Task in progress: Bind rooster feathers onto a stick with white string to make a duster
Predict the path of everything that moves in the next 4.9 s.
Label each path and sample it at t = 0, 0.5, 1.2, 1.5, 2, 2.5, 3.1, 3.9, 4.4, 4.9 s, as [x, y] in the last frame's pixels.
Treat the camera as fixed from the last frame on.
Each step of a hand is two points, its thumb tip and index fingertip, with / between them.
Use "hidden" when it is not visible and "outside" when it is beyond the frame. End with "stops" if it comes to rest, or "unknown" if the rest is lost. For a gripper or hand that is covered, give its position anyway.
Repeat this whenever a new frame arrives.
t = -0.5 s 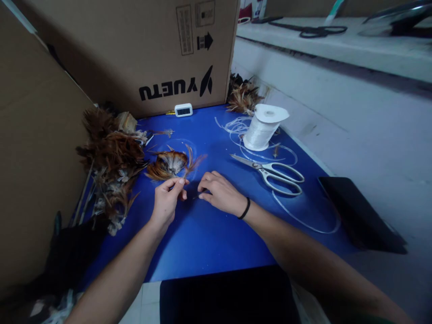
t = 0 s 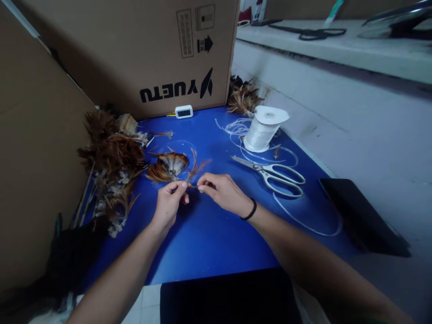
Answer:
small bunch of reddish-brown feathers: [194, 171] [197, 173] [199, 173] [197, 173] [200, 173] [200, 174] stops
right hand: [201, 186]/[198, 188] [203, 182]/[198, 185] [200, 185]/[196, 188] [205, 178]/[198, 176] [191, 187]/[191, 183] [193, 184]/[199, 187] [196, 184]/[196, 187] [196, 183]/[197, 182] [196, 185]/[199, 177] [192, 188]/[193, 186]

